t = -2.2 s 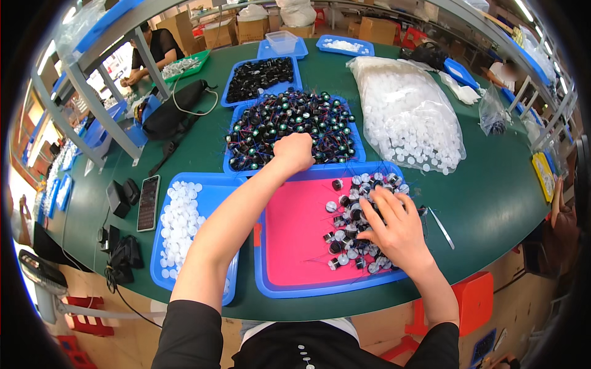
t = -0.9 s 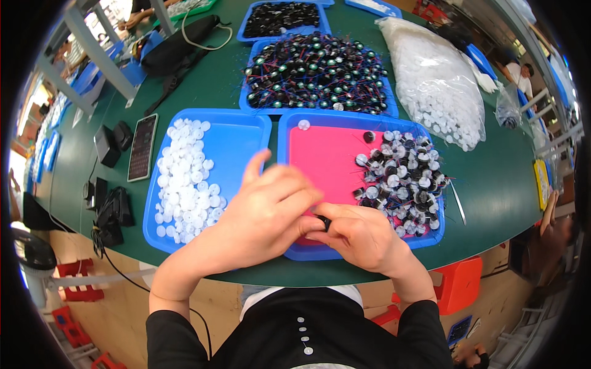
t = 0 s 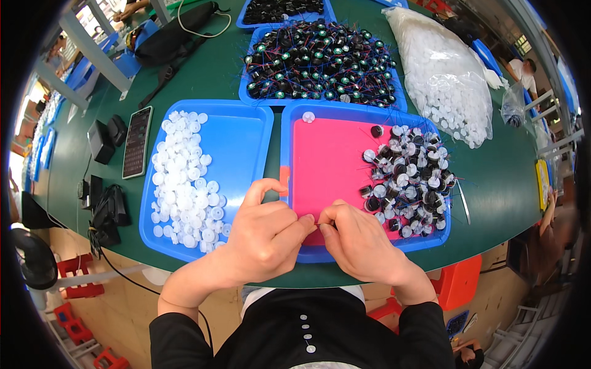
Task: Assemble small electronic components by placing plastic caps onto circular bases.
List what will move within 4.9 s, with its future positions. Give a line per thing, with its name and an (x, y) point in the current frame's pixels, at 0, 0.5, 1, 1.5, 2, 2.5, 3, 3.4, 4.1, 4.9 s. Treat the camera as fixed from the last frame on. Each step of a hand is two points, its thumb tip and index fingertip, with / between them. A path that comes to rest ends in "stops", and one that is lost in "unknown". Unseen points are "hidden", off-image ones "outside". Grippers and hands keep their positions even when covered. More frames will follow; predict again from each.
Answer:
black round base with wires: (361, 218) (382, 214) (389, 217) hidden hidden hidden hidden hidden hidden hidden
white plastic cap: (308, 116) (308, 116) (325, 127) (327, 211) (324, 222) (327, 218) (327, 218) (326, 218) (328, 213) (328, 219)
left hand: (303, 226)/(309, 221) (293, 147)/(290, 141) (324, 137)/(324, 129) (315, 205)/(330, 198) (315, 205)/(328, 210) (317, 216)/(333, 205) (318, 212)/(330, 210) (317, 205)/(330, 212) (322, 211)/(325, 211) (321, 207)/(331, 217)
right hand: (323, 227)/(327, 222) (356, 206)/(360, 205) (359, 206)/(359, 203) (357, 229)/(361, 221) (350, 235)/(351, 232) (354, 237)/(356, 226) (356, 235)/(356, 225) (355, 236)/(356, 225) (359, 252)/(352, 231) (359, 250)/(350, 229)

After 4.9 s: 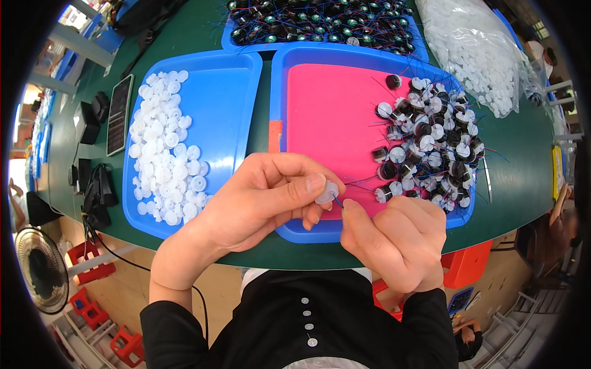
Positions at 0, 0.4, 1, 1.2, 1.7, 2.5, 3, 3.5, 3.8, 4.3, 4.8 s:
black round base with wires: hidden hidden hidden hidden hidden hidden (373, 204) (373, 220) (372, 225) (373, 224) (364, 229)
left hand: (319, 176)/(334, 187) (324, 184)/(334, 186) (330, 201)/(334, 190) (328, 204)/(336, 188) (317, 205)/(329, 177) (317, 206)/(333, 179) (316, 199)/(331, 174) (316, 192)/(335, 175) (314, 190)/(337, 183) (315, 182)/(336, 181) (316, 188)/(332, 183)
right hand: (369, 232)/(359, 206) (368, 231)/(360, 206) (362, 226)/(354, 201) (357, 219)/(353, 194) (353, 203)/(353, 186) (349, 197)/(352, 191) (350, 198)/(362, 174) (353, 194)/(360, 190) (359, 198)/(363, 195) (349, 197)/(360, 195) (347, 196)/(355, 194)

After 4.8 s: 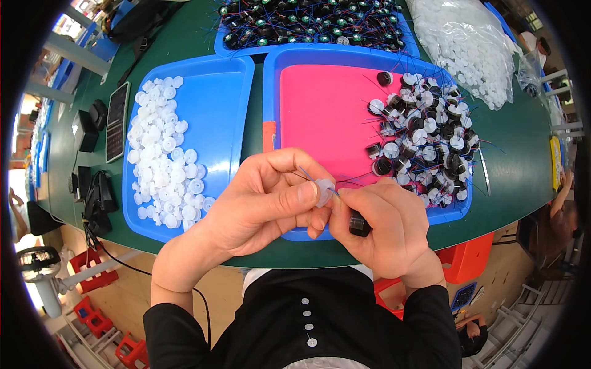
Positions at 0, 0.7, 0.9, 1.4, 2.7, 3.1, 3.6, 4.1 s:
black round base with wires: (359, 224) (365, 212) (355, 202) hidden (322, 195) (324, 189) (319, 194) (329, 193)
white plastic cap: (323, 192) (327, 197) (326, 192) hidden (328, 203) (330, 199) (325, 206) (339, 201)
left hand: (309, 184)/(325, 180) (325, 219)/(324, 181) (321, 213)/(319, 175) (313, 191)/(319, 172) (313, 186)/(334, 197) (320, 200)/(339, 184) (320, 204)/(336, 189) (328, 207)/(345, 180)
right hand: (341, 193)/(348, 190) (342, 198)/(343, 188) (339, 204)/(344, 185) (330, 185)/(341, 173) (343, 194)/(347, 193) (340, 191)/(351, 188) (334, 208)/(333, 188) (340, 206)/(355, 193)

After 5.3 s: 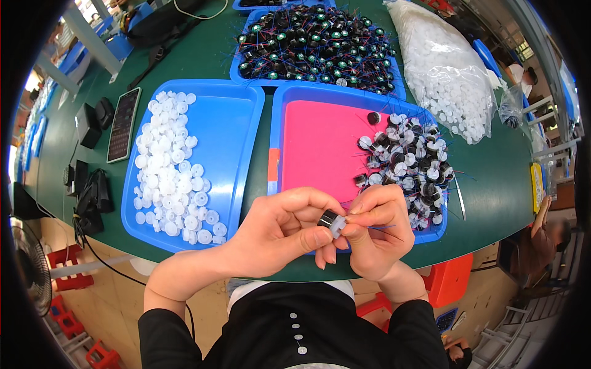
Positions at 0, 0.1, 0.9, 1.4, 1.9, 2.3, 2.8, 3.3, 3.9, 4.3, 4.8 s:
black round base with wires: (328, 220) (329, 218) (342, 223) (357, 232) (337, 235) (336, 242) (328, 226) (325, 223) (327, 220) (326, 225) (327, 228)
white plastic cap: (338, 226) (339, 224) (351, 228) (365, 239) (343, 242) (341, 251) (337, 232) (334, 228) (337, 224) (334, 231) (332, 236)
left hand: (329, 232)/(340, 213) (329, 230)/(343, 210) (346, 235)/(359, 226) (358, 244)/(368, 238) (328, 244)/(343, 235) (327, 254)/(347, 243) (330, 245)/(339, 211) (321, 238)/(336, 211) (326, 230)/(340, 209) (325, 236)/(338, 211) (326, 248)/(341, 213)
right hand: (339, 223)/(353, 219) (338, 221)/(354, 218) (348, 245)/(343, 212) (354, 264)/(345, 220) (330, 267)/(321, 227) (329, 282)/(321, 233) (332, 241)/(346, 224) (332, 236)/(341, 211) (340, 224)/(344, 214) (338, 225)/(344, 218) (332, 236)/(345, 231)

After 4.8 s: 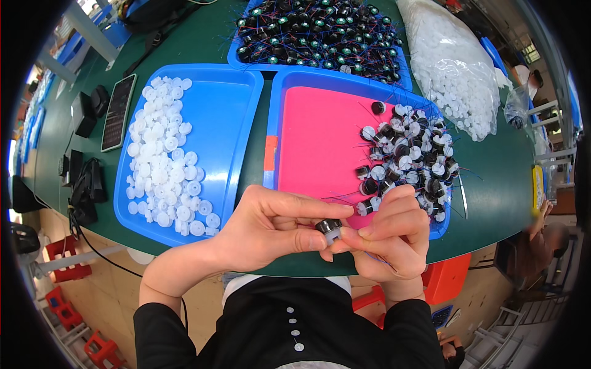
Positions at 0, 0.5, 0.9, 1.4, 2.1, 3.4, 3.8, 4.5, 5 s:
black round base with wires: (328, 226) (333, 232) (402, 214) (412, 223) (342, 242) (334, 243) (330, 230) (334, 234) hidden
white plastic cap: (333, 235) (339, 241) (407, 227) (418, 231) (344, 249) (335, 249) (331, 241) hidden hidden
left hand: (327, 248)/(343, 210) (328, 247)/(323, 162) (320, 232)/(329, 211) (326, 242)/(330, 218) (327, 246)/(339, 193) (319, 239)/(332, 188) (318, 235)/(324, 196) (322, 237)/(326, 203) unknown
right hand: (333, 234)/(347, 231) (321, 265)/(323, 212) (422, 240)/(382, 195) (436, 245)/(395, 210) (328, 262)/(329, 218) (319, 273)/(323, 223) (310, 261)/(323, 214) (315, 250)/(326, 223) (437, 166)/(446, 143)

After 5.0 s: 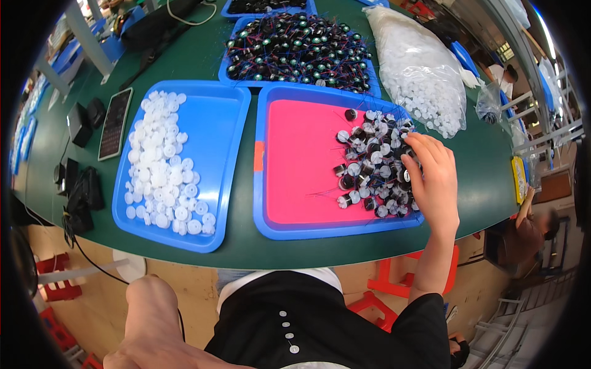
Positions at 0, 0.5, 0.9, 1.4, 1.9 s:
right hand: (406, 160)/(412, 139) (444, 321)/(440, 307) outside unknown

